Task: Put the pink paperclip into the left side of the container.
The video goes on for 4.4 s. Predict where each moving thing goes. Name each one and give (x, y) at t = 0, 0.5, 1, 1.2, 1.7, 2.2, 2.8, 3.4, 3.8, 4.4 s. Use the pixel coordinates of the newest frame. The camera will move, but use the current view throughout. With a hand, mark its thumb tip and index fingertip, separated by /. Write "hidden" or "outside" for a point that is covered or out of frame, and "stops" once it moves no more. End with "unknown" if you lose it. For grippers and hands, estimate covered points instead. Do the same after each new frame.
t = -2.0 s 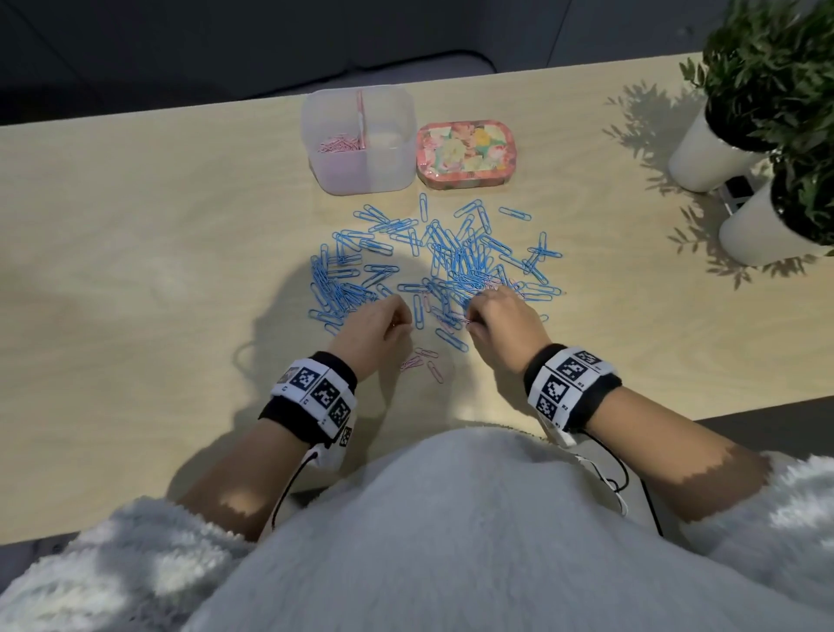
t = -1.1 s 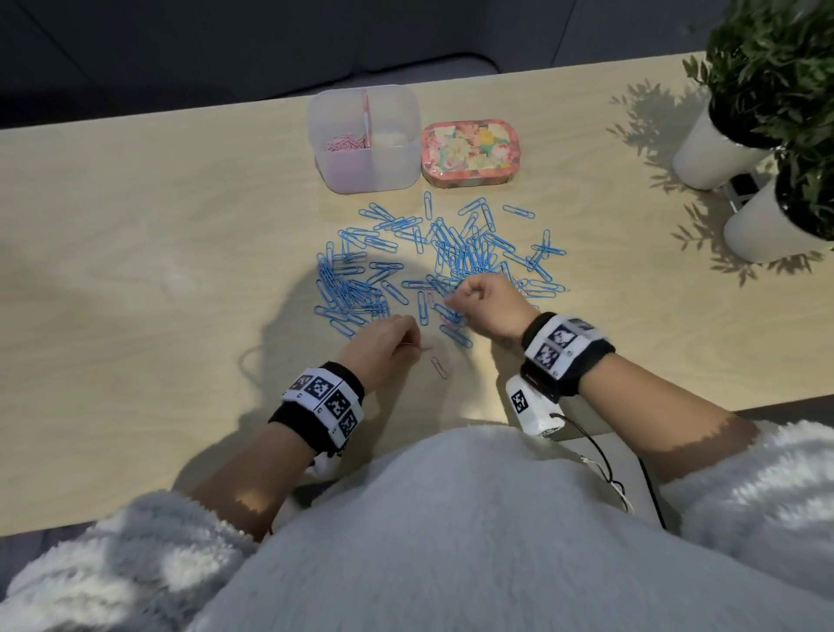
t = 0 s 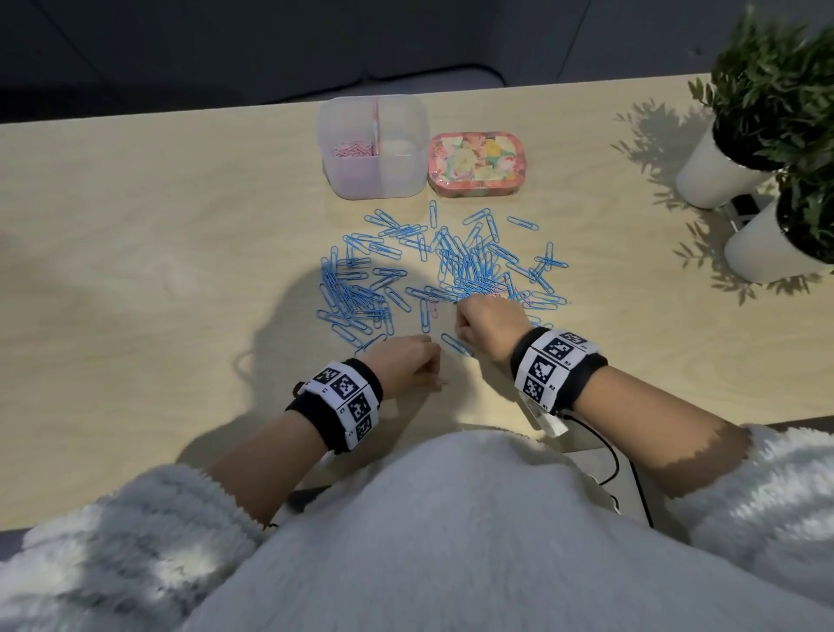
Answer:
small bunch of pink paperclips: (439, 381) (386, 292) hidden hidden hidden hidden hidden hidden hidden hidden
pink paperclip: (434, 309) (428, 306) (439, 215) (443, 172) hidden hidden hidden hidden hidden hidden
pink paperclip: hidden hidden hidden hidden hidden (493, 297) (493, 297) (493, 297) (495, 286) (581, 288)
left hand: (444, 382)/(430, 371) (382, 282)/(389, 294) (347, 111)/(365, 129) (348, 113)/(354, 132) (323, 165)/(323, 162) (431, 287)/(438, 290) (453, 347)/(463, 317) (474, 295)/(475, 292) (437, 283)/(442, 280) (468, 287)/(466, 282)
right hand: (468, 327)/(465, 328) (430, 306)/(440, 317) (436, 260)/(452, 266) (431, 196)/(433, 204) (340, 123)/(340, 125) (511, 215)/(497, 220) (522, 319)/(519, 324) (493, 305)/(502, 302) (505, 304)/(500, 310) (576, 278)/(575, 272)

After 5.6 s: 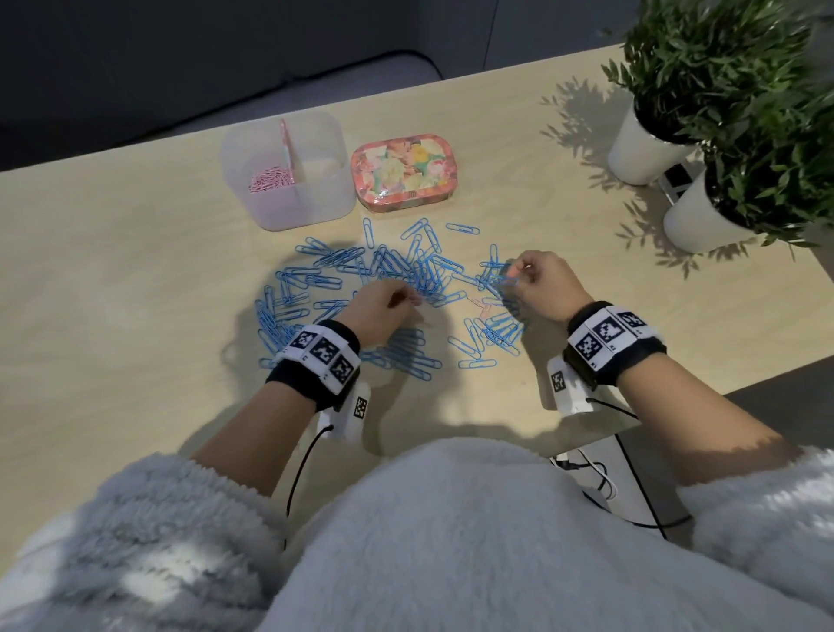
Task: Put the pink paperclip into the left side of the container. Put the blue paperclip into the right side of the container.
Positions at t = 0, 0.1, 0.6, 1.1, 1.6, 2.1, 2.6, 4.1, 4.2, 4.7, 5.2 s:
pink paperclip: (420, 310) (403, 291) hidden hidden hidden hidden hidden hidden hidden hidden hidden
pink paperclip: (482, 309) (482, 309) (483, 308) (521, 296) hidden hidden hidden hidden hidden hidden hidden
bunch of blue paperclips: hidden hidden hidden hidden hidden hidden hidden (422, 304) (422, 299) (324, 154) hidden
bunch of blue paperclips: hidden hidden hidden hidden hidden hidden hidden (406, 314) (398, 319) (335, 277) (300, 137)
left hand: (411, 301)/(418, 303) (394, 287)/(403, 296) (402, 277)/(404, 292) (399, 313)/(397, 310) (239, 160)/(259, 162) (224, 185)/(246, 179) (312, 316)/(315, 315) (393, 338)/(401, 323) (389, 330)/(398, 322) (340, 285)/(340, 279) (307, 142)/(297, 136)
right hand: (505, 285)/(510, 284) (512, 287)/(506, 286) (486, 285)/(487, 296) (507, 272)/(512, 280) (454, 297)/(447, 306) (314, 171)/(294, 169) (409, 190)/(389, 187) (433, 312)/(426, 301) (435, 308)/(425, 300) (326, 157)/(321, 148) (344, 130)/(327, 139)

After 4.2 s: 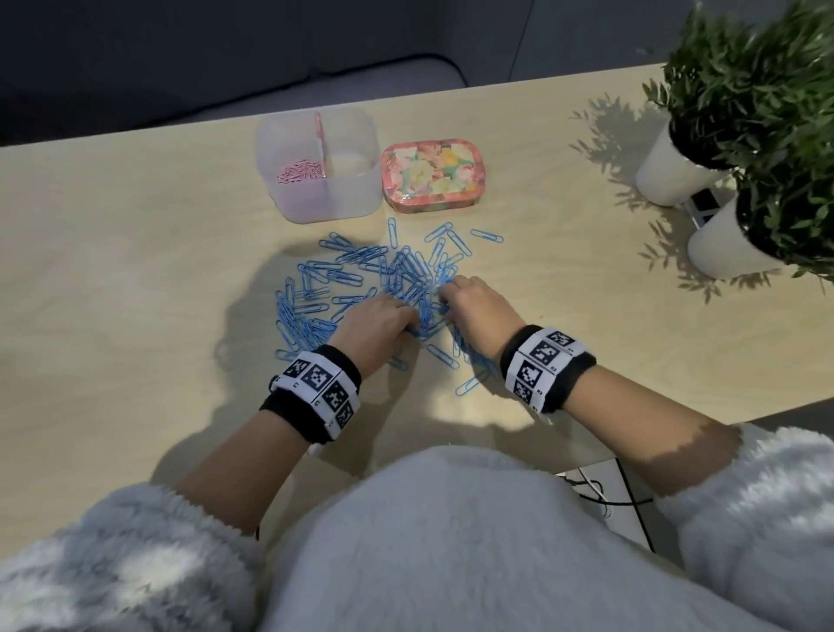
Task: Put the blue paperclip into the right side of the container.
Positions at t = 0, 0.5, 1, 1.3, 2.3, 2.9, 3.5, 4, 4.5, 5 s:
bunch of blue paperclips: (442, 302) (359, 150) hidden hidden hidden hidden hidden hidden hidden hidden
bunch of blue paperclips: (417, 321) (360, 274) (336, 132) hidden hidden hidden hidden hidden hidden hidden
bunch of blue paperclips: hidden hidden hidden hidden (409, 288) (400, 218) hidden hidden hidden hidden
bunch of blue paperclips: hidden hidden hidden hidden (387, 287) (367, 263) (338, 139) hidden hidden hidden
bunch of blue paperclips: hidden hidden hidden hidden hidden hidden hidden hidden (445, 313) (429, 301)
left hand: (408, 331)/(417, 324) (365, 282)/(365, 276) (342, 137)/(333, 130) (354, 140)/(361, 144) (387, 293)/(388, 271) (363, 267)/(364, 254) (335, 151)/(327, 150) (381, 193)/(384, 197) (416, 311)/(423, 284) (403, 306)/(406, 281)
right hand: (455, 312)/(445, 303) (360, 153)/(357, 145) (381, 128)/(362, 136) (490, 205)/(482, 213) (412, 300)/(405, 282) (412, 222)/(416, 220) (375, 129)/(364, 138) (478, 346)/(481, 304) (443, 341)/(445, 294) (419, 319)/(417, 281)

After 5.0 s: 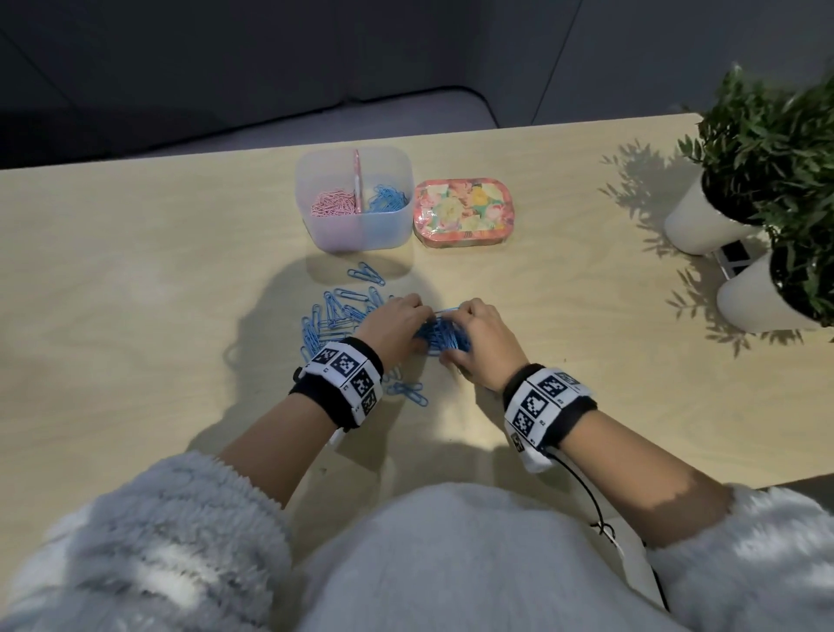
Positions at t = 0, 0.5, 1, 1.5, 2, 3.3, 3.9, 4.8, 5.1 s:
bunch of blue paperclips: (452, 336) (447, 313) (404, 159) hidden hidden hidden hidden hidden hidden
bunch of blue paperclips: (430, 332) (416, 319) (365, 282) (380, 174) hidden hidden hidden hidden hidden
bunch of blue paperclips: hidden hidden (455, 361) (455, 361) (455, 361) (444, 328) (392, 170) hidden hidden
bunch of blue paperclips: hidden hidden hidden hidden hidden (412, 324) (389, 274) hidden hidden
left hand: (426, 340)/(430, 315) (412, 323)/(415, 314) (363, 292)/(358, 289) (375, 186)/(367, 177) (425, 322)/(418, 276) (404, 325)/(409, 316) (389, 289)/(391, 284) (390, 290)/(388, 276) (393, 350)/(380, 285)
right hand: (442, 354)/(441, 316) (447, 324)/(449, 326) (406, 176)/(406, 174) (427, 181)/(414, 178) (497, 402)/(502, 364) (450, 334)/(444, 331) (387, 173)/(392, 175) (447, 332)/(446, 302) (423, 346)/(421, 296)

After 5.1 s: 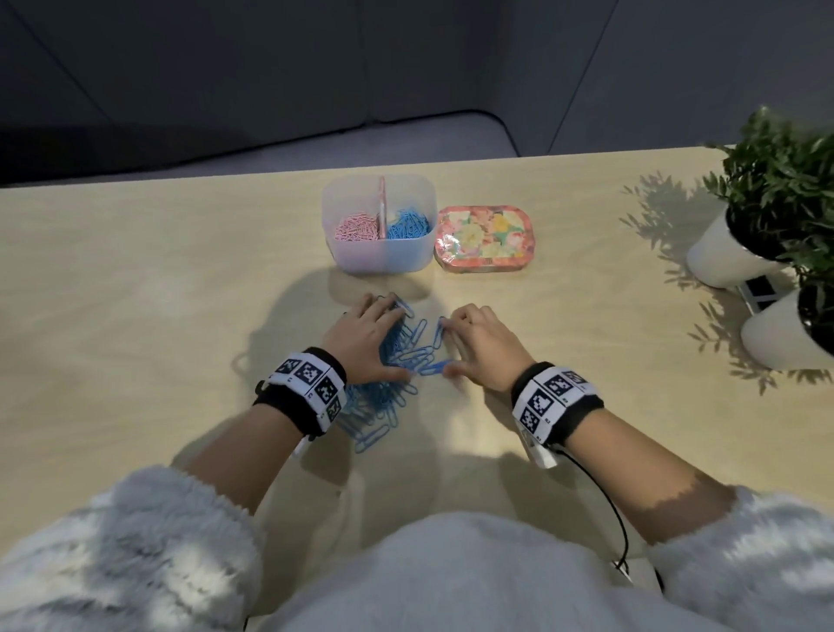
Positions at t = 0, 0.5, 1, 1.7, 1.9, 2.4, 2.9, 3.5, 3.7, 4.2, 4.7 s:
bunch of blue paperclips: hidden (418, 351) (426, 347) (412, 193) hidden hidden hidden hidden hidden hidden hidden
bunch of blue paperclips: hidden (392, 361) (398, 351) (391, 308) (397, 228) hidden hidden hidden hidden hidden hidden
bunch of blue paperclips: hidden hidden hidden hidden hidden hidden (412, 353) (404, 361) (419, 349) (417, 207) hidden
bunch of blue paperclips: hidden hidden hidden hidden hidden hidden (362, 350) (384, 362) (384, 357) (395, 308) (416, 184)
left hand: (410, 374)/(400, 308) (401, 393)/(389, 332) (385, 346)/(394, 337) (388, 313)/(393, 306) (390, 244)/(393, 238) (417, 199)/(400, 206) (376, 370)/(367, 333) (364, 394)/(365, 378) (370, 380)/(367, 371) (386, 314)/(389, 310) (411, 201)/(407, 199)
right hand: (440, 371)/(440, 321) (413, 375)/(419, 335) (434, 345)/(427, 345) (412, 201)/(415, 199) (438, 191)/(425, 189) (467, 311)/(454, 313) (399, 382)/(423, 327) (413, 359)/(411, 353) (428, 351)/(426, 348) (416, 207)/(421, 202) (464, 249)/(450, 251)

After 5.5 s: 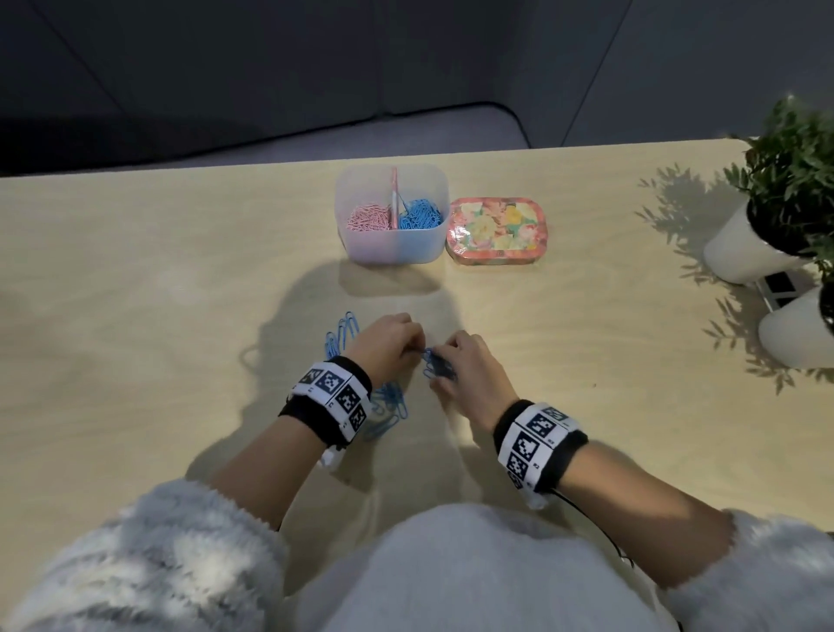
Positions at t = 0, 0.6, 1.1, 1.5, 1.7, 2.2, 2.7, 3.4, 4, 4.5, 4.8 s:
bunch of blue paperclips: (438, 364) (438, 371) (439, 228) hidden hidden hidden hidden hidden hidden hidden hidden
bunch of blue paperclips: hidden (385, 361) (417, 338) (411, 191) (433, 182) hidden hidden hidden hidden hidden hidden
bunch of blue paperclips: hidden hidden hidden hidden hidden hidden hidden (402, 386) (430, 360) (425, 200) hidden
bunch of blue paperclips: hidden hidden hidden hidden hidden hidden hidden (382, 385) (394, 366) (399, 332) hidden
left hand: (417, 354)/(417, 348) (387, 368)/(381, 348) (419, 340)/(422, 332) (414, 194)/(413, 185) (430, 188)/(429, 183) (376, 275)/(381, 271) (342, 395)/(327, 369) (386, 407)/(384, 363) (381, 369)/(384, 360) (388, 335)/(391, 333) (406, 225)/(405, 236)
right hand: (432, 377)/(433, 354) (455, 369)/(448, 366) (434, 241)/(439, 236) (443, 186)/(439, 204) (469, 213)/(460, 235) (433, 327)/(429, 322) (350, 385)/(330, 355) (387, 417)/(395, 353) (435, 360)/(429, 357) (430, 201)/(428, 197) (460, 180)/(448, 178)

